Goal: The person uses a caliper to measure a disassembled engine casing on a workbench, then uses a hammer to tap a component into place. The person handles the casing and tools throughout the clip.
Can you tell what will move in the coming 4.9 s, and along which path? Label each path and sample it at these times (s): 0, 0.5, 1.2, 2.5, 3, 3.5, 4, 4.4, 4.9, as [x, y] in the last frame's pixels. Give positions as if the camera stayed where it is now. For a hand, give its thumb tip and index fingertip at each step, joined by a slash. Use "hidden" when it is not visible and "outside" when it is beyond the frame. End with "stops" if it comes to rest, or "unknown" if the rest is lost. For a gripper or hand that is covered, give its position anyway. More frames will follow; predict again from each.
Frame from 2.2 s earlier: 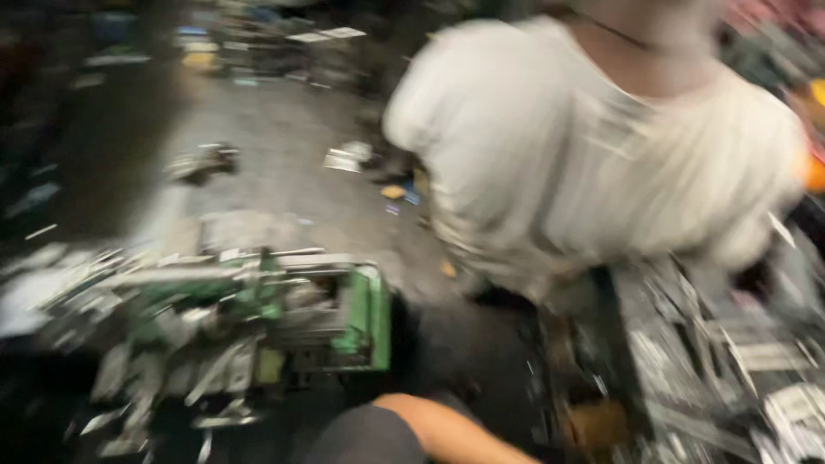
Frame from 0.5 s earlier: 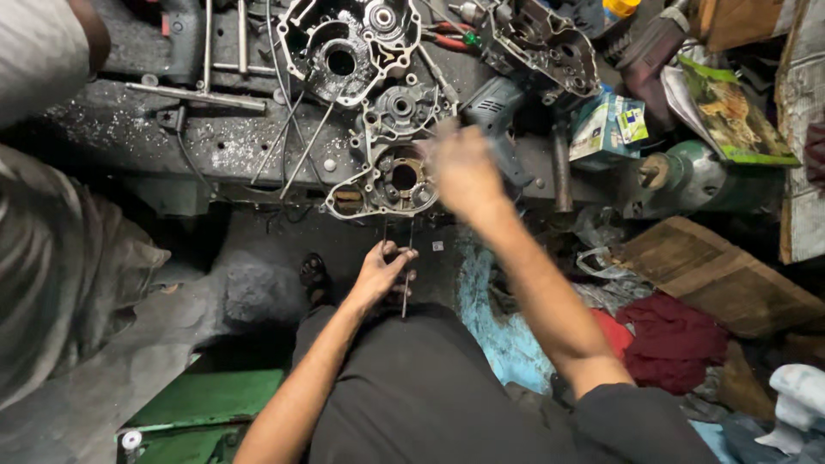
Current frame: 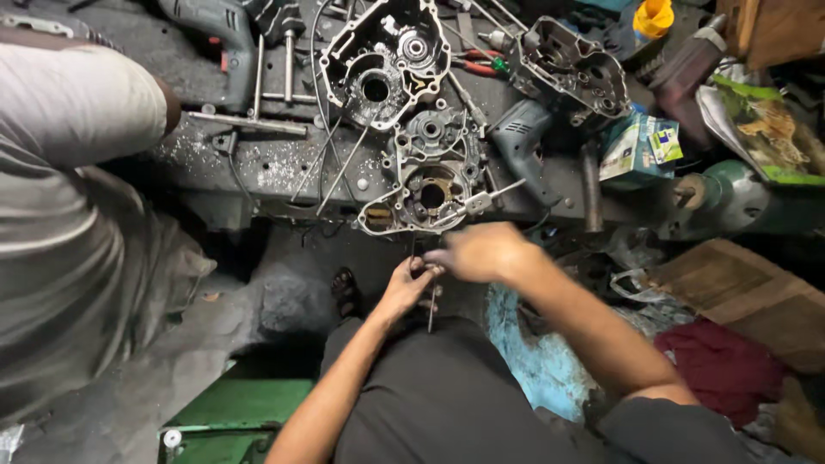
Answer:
metal T-handle tap wrench: [478, 202] [477, 207] [483, 223] [485, 210] [466, 199] [459, 207] [473, 202] [479, 201] [479, 197]
left hand: [442, 262]/[431, 260] [437, 267]/[423, 266] [436, 267]/[428, 266] [473, 245]/[472, 208] [471, 240]/[477, 205] [477, 246]/[475, 204] [482, 245]/[487, 200] [469, 252]/[471, 204] [475, 240]/[477, 195]
right hand: [445, 252]/[466, 244] [452, 230]/[468, 225] [482, 190]/[501, 182] [492, 229]/[469, 211] [477, 225]/[455, 204] [473, 229]/[479, 227] [461, 201]/[501, 188] [496, 201]/[501, 181] [502, 193]/[510, 169]

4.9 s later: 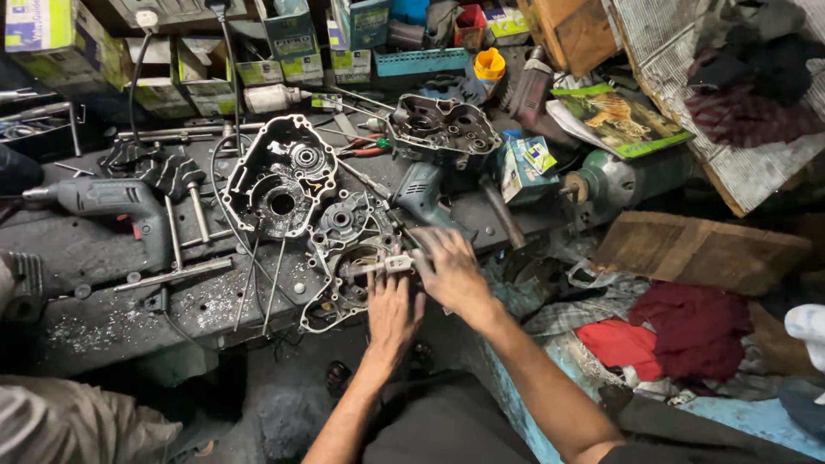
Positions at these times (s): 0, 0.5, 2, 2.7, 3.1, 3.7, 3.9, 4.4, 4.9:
metal T-handle tap wrench: [397, 263] [391, 266] [322, 358] [310, 393] [282, 302] [315, 237] [318, 238] [327, 259] [323, 247]
dark blue-grey rag: [458, 88] [458, 88] [386, 344] [350, 261] [435, 188] [452, 209] stops
left hand: [418, 298]/[402, 258] [386, 286]/[369, 261] [329, 353]/[322, 357] [324, 377]/[318, 380] [290, 305]/[279, 277] [323, 243]/[314, 220] [327, 241]/[320, 221] [324, 269]/[339, 246] [320, 242]/[316, 227]
right hand: [415, 252]/[414, 229] [407, 277]/[404, 265] [408, 332]/[380, 324] [376, 255]/[353, 250] [449, 198]/[447, 175] [476, 206]/[480, 188] [436, 206]/[435, 188] [337, 288]/[351, 289] [339, 245]/[345, 239]

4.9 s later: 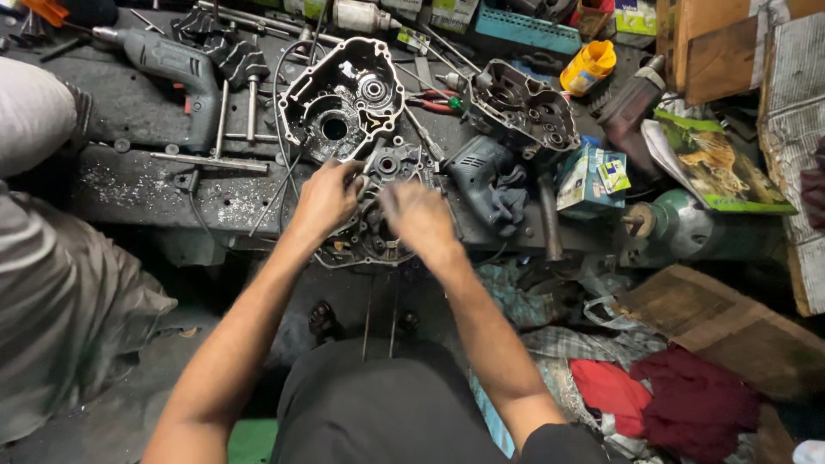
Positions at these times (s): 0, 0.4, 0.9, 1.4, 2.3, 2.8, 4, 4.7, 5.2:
metal T-handle tap wrench: [363, 187] [354, 195] [361, 179] [365, 182] [359, 183] [360, 188] [362, 173] [352, 169] [355, 194]
left hand: [362, 181]/[363, 165] [362, 171]/[346, 138] [367, 176]/[363, 162] [372, 174]/[366, 149] [328, 204]/[324, 191] [305, 194]/[277, 186] [375, 320]/[376, 305] [378, 322]/[378, 310] [379, 319]/[379, 303]
right hand: [381, 191]/[388, 187] [352, 233]/[362, 233] [365, 222]/[368, 216] [361, 210]/[367, 183] [393, 177]/[397, 169] [379, 241]/[387, 238] [340, 214]/[347, 184] [333, 161]/[305, 114] [363, 213]/[374, 167]

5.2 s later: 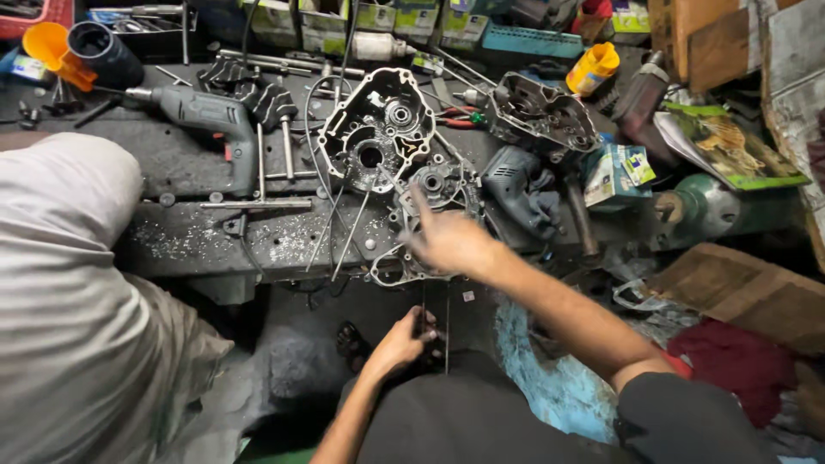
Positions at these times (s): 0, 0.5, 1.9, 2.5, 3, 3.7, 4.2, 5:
left hand: [435, 331]/[432, 316] [435, 330]/[433, 319] [430, 337]/[426, 318] [423, 339]/[423, 328] [426, 337]/[426, 322] [430, 333]/[434, 314] [428, 337]/[426, 326] [398, 281]/[398, 269]
right hand: [423, 234]/[424, 188] [389, 195]/[382, 170] [401, 181]/[440, 137] [432, 210]/[402, 191] [383, 222]/[393, 200] [381, 227]/[371, 205] [413, 232]/[417, 229] [420, 192]/[440, 189]

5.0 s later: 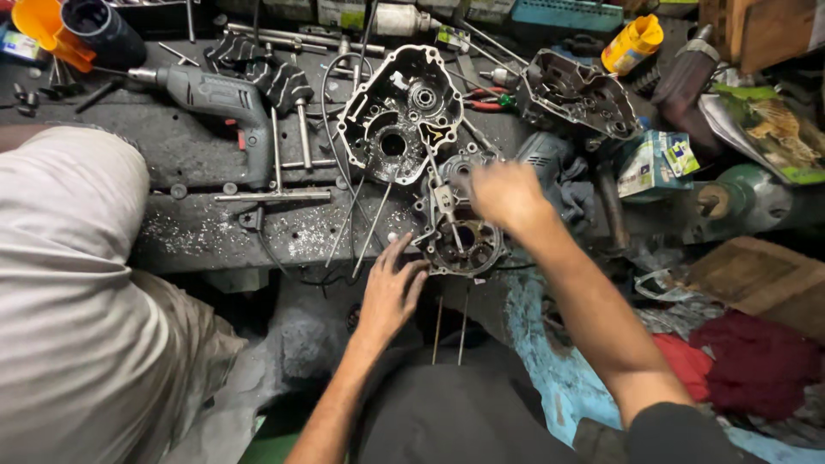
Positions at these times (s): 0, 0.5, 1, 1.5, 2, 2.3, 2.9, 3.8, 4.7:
metal T-handle tap wrench: [443, 198] [443, 205] [441, 204] [445, 199] [441, 197] [446, 200] [448, 197] [448, 217] [434, 212]
left hand: [425, 277]/[425, 264] [425, 279]/[424, 264] [424, 279]/[422, 267] [437, 271]/[433, 253] [458, 245]/[442, 211] [462, 237]/[439, 199] [459, 237]/[441, 195] [444, 279]/[434, 253] [445, 264]/[437, 222]
right hand: [451, 184]/[471, 179] [415, 215]/[423, 215] [423, 194]/[472, 151] [511, 171]/[498, 159] [458, 230]/[444, 234] [444, 192]/[465, 170] [442, 195]/[473, 175] [445, 226]/[428, 213] [428, 240]/[394, 200]

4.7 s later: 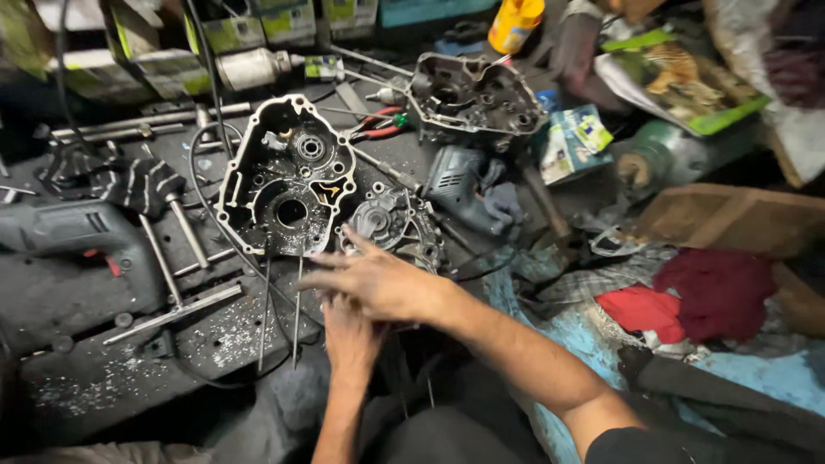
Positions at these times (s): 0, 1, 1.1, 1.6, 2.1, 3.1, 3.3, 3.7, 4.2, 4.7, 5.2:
metal T-handle tap wrench: [351, 277] [348, 269] [351, 290] [452, 300] [470, 102] [477, 110] [445, 120] [437, 99] [465, 101] [470, 107] [483, 114]
dark blue-grey rag: [503, 204] [503, 204] [503, 204] [503, 204] [503, 204] [503, 204] [503, 204] [495, 196] [459, 235] [485, 224] [485, 224]
left hand: [390, 308]/[367, 268] [377, 290]/[368, 263] [383, 307]/[372, 280] [450, 301]/[440, 292] [476, 115]/[459, 99] [464, 117]/[463, 107] [426, 92]/[427, 88] [464, 90]/[410, 65] [465, 129]/[495, 122] [466, 136]/[508, 120] [472, 144]/[504, 119]
right hand: [354, 308]/[299, 283] [374, 274]/[331, 260] [387, 274]/[338, 279] [480, 300]/[482, 279] [556, 208]/[556, 187] [547, 194]/[539, 183] [550, 190]/[545, 180] [490, 211]/[494, 174] [452, 244]/[447, 222] [450, 286]/[427, 284] [563, 145]/[548, 127]

